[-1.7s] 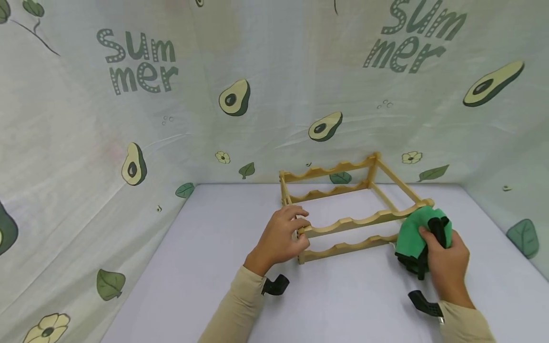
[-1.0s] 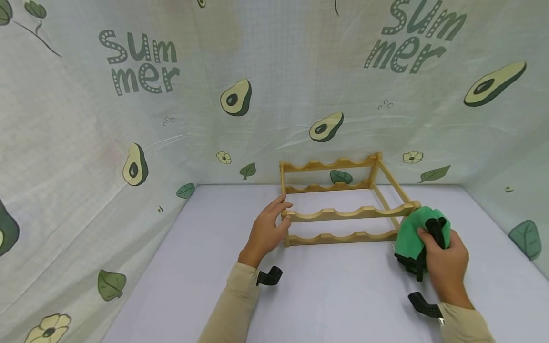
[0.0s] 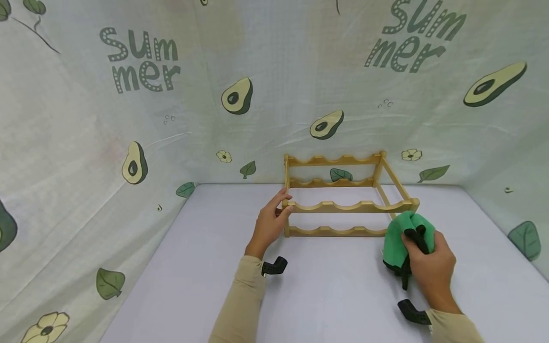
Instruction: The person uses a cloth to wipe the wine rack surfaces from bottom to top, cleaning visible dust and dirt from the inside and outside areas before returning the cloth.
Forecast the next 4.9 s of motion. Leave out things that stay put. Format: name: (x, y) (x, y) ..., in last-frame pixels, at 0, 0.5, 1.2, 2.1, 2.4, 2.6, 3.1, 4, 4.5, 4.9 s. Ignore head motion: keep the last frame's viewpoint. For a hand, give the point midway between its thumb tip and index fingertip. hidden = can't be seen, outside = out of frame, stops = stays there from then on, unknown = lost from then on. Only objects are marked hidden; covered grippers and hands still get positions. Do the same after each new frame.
green cloth with black trim: (407, 242) (353, 240) (309, 240) (335, 238) (368, 239) (391, 240) (387, 241) (366, 242) (339, 243) (326, 245)
right hand: (418, 237) (361, 241) (304, 241) (336, 238) (369, 239) (391, 241) (386, 242) (364, 244) (336, 245) (322, 247)

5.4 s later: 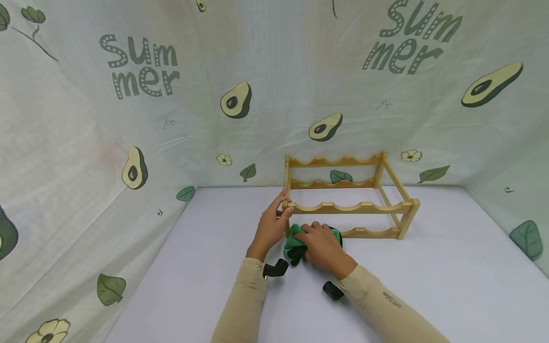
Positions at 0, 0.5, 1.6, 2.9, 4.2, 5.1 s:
green cloth with black trim: (308, 244) (305, 244) (326, 244) (387, 240) (422, 225) (410, 241)
right hand: (303, 246) (299, 247) (323, 244) (397, 243) (435, 222) (421, 236)

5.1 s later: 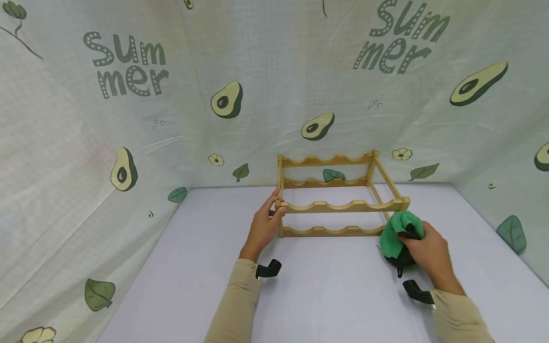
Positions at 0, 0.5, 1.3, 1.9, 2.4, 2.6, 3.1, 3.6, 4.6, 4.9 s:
green cloth with black trim: (401, 238) (403, 228) (398, 222) (375, 216) (361, 216) (353, 217) (323, 218) (304, 218) (298, 214) (308, 215)
right hand: (412, 233) (419, 220) (415, 216) (385, 212) (368, 212) (357, 212) (329, 215) (309, 217) (305, 211) (319, 212)

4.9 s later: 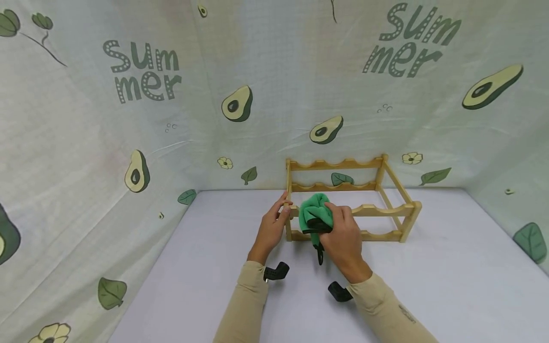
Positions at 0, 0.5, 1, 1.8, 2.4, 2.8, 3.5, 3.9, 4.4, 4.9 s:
green cloth with black trim: (317, 218) (335, 220) (357, 219) (389, 219) (406, 215) (379, 220) (343, 220) (324, 219) (304, 218) (300, 225)
left hand: (293, 206) (293, 206) (293, 207) (293, 207) (293, 207) (292, 207) (293, 207) (292, 206) (285, 203) (282, 201)
right hand: (328, 215) (347, 216) (372, 215) (408, 214) (426, 212) (394, 216) (355, 218) (333, 218) (316, 219) (303, 224)

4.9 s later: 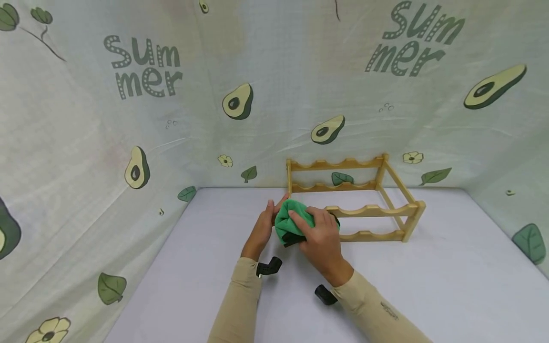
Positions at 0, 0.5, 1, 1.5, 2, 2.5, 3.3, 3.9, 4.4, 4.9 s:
green cloth with black trim: (300, 223) (300, 232) (302, 244) (301, 244) (302, 240) (300, 230) (332, 220) (376, 218) (410, 212) (444, 207)
left hand: (282, 200) (287, 203) (289, 201) (289, 201) (288, 202) (285, 202) (296, 210) stops
right hand: (304, 222) (298, 232) (295, 244) (295, 244) (298, 236) (300, 224) (340, 210) (385, 209) (422, 202) (462, 196)

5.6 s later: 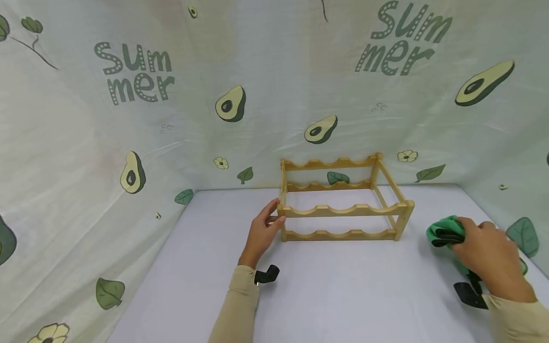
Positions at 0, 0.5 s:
left hand: (284, 210) (278, 223)
right hand: (469, 237) (450, 243)

